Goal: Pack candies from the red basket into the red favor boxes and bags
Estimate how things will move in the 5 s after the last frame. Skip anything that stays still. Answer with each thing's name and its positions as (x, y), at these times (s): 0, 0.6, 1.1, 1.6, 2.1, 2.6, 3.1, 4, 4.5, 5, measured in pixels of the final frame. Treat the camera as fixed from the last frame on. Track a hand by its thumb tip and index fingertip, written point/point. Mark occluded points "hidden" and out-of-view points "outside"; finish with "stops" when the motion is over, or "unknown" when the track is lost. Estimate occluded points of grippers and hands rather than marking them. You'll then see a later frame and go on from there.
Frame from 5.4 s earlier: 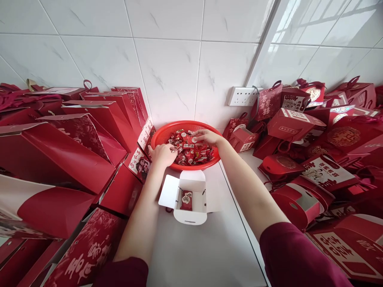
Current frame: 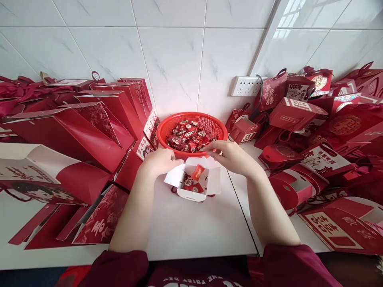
red favor box with cord handles and white flaps: (194, 180) (196, 181) (195, 184) (191, 186) (190, 187) (190, 190) (196, 193) hidden hidden hidden
red and cream favor bag with cartoon couple: (48, 175) (48, 175) (48, 175) (48, 175) (48, 175) (48, 175) (48, 175) (51, 175) (65, 167) (180, 150)
orange-red wrapped candy: (197, 172) (199, 183) hidden hidden hidden hidden hidden hidden hidden hidden
left hand: (183, 162)/(172, 167) (184, 166)/(186, 168) (186, 171)/(194, 174) (188, 171)/(191, 173) (188, 188)/(189, 175) (189, 195)/(181, 179) (194, 203)/(195, 175) unknown
right hand: (211, 151)/(206, 152) (212, 163)/(207, 159) (208, 199)/(201, 184) unknown

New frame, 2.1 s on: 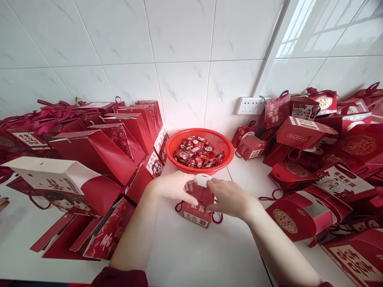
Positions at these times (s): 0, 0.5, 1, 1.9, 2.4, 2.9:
red favor box with cord handles and white flaps: (198, 204) (198, 207) (203, 210) hidden hidden hidden
red and cream favor bag with cartoon couple: (66, 186) (66, 186) (66, 186) (69, 188) (80, 180) (177, 172)
left hand: (196, 205)/(197, 191) (197, 212)/(190, 195) (201, 221)/(203, 192) unknown
right hand: (209, 206)/(212, 195) (212, 198)/(206, 197) (208, 201)/(207, 202) (82, 179)/(99, 164) (99, 162)/(107, 165) (195, 155)/(198, 156)

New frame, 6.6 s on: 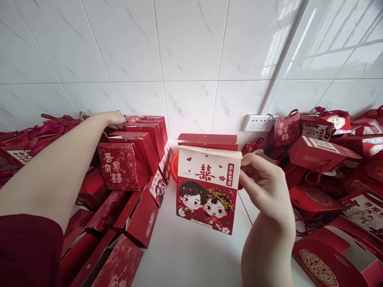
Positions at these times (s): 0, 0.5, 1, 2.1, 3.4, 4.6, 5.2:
red and cream favor bag with cartoon couple: (206, 185) (155, 209) (76, 218) (90, 230) stops
red favor box with gold emblem and rounded flaps: (332, 263) (332, 263) (332, 263) (332, 256) (222, 229) (220, 224) (218, 226)
right hand: (233, 173)/(236, 174) (187, 194)/(192, 196) (97, 206)/(112, 206) (362, 233)/(358, 229) (268, 205)/(263, 204) (225, 247)/(230, 245) (234, 224)/(246, 237)

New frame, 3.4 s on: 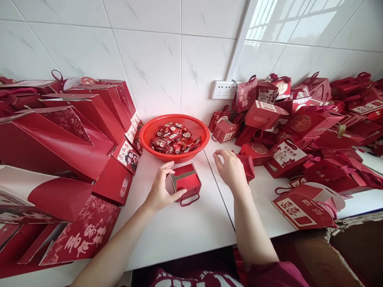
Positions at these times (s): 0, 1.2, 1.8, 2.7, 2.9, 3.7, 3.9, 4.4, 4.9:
red favor box with gold emblem and rounded flaps: (186, 183) (185, 181) (184, 181) (186, 191) (185, 189) (177, 180) stops
left hand: (184, 191)/(176, 174) (186, 190)/(177, 188) (182, 192)/(168, 190) (183, 200)/(178, 179) (182, 207)/(177, 170) (178, 194)/(170, 161) (178, 192)/(171, 161) stops
right hand: (216, 157)/(214, 157) (183, 191)/(188, 190) (192, 175)/(201, 183) (192, 174)/(184, 170) (187, 172)/(179, 172) (174, 151)/(171, 148) (176, 140)/(173, 141) (179, 154)/(176, 155) (188, 149)/(185, 144)

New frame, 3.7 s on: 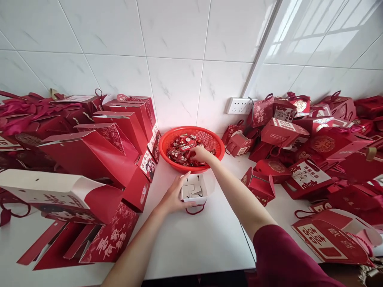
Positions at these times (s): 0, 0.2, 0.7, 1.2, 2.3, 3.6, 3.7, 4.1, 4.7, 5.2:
red candy with white label: hidden hidden hidden hidden hidden hidden hidden hidden (187, 155) (199, 194)
right hand: (191, 161)/(189, 158) (195, 151)/(192, 152) (202, 166)/(198, 167) (208, 161)/(205, 156) (183, 165)/(177, 164) (191, 164)/(183, 156) (190, 163)/(184, 157) (188, 158)/(185, 159) (187, 150)/(188, 153) (210, 174)/(205, 173)

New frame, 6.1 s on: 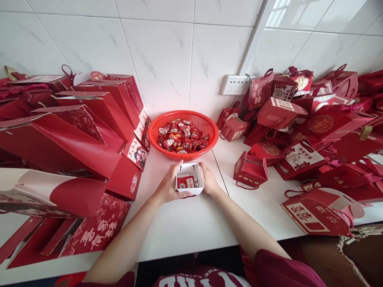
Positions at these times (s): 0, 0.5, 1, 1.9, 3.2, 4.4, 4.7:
left hand: (190, 195)/(181, 160) (192, 196)/(181, 159) (189, 195)/(182, 160) (178, 179)/(178, 161) (173, 126)/(172, 129) (179, 137)/(176, 135) unknown
right hand: (199, 167)/(195, 169) (195, 176)/(194, 175) (217, 161)/(208, 161) (191, 194)/(192, 162) (190, 197)/(190, 163) stops

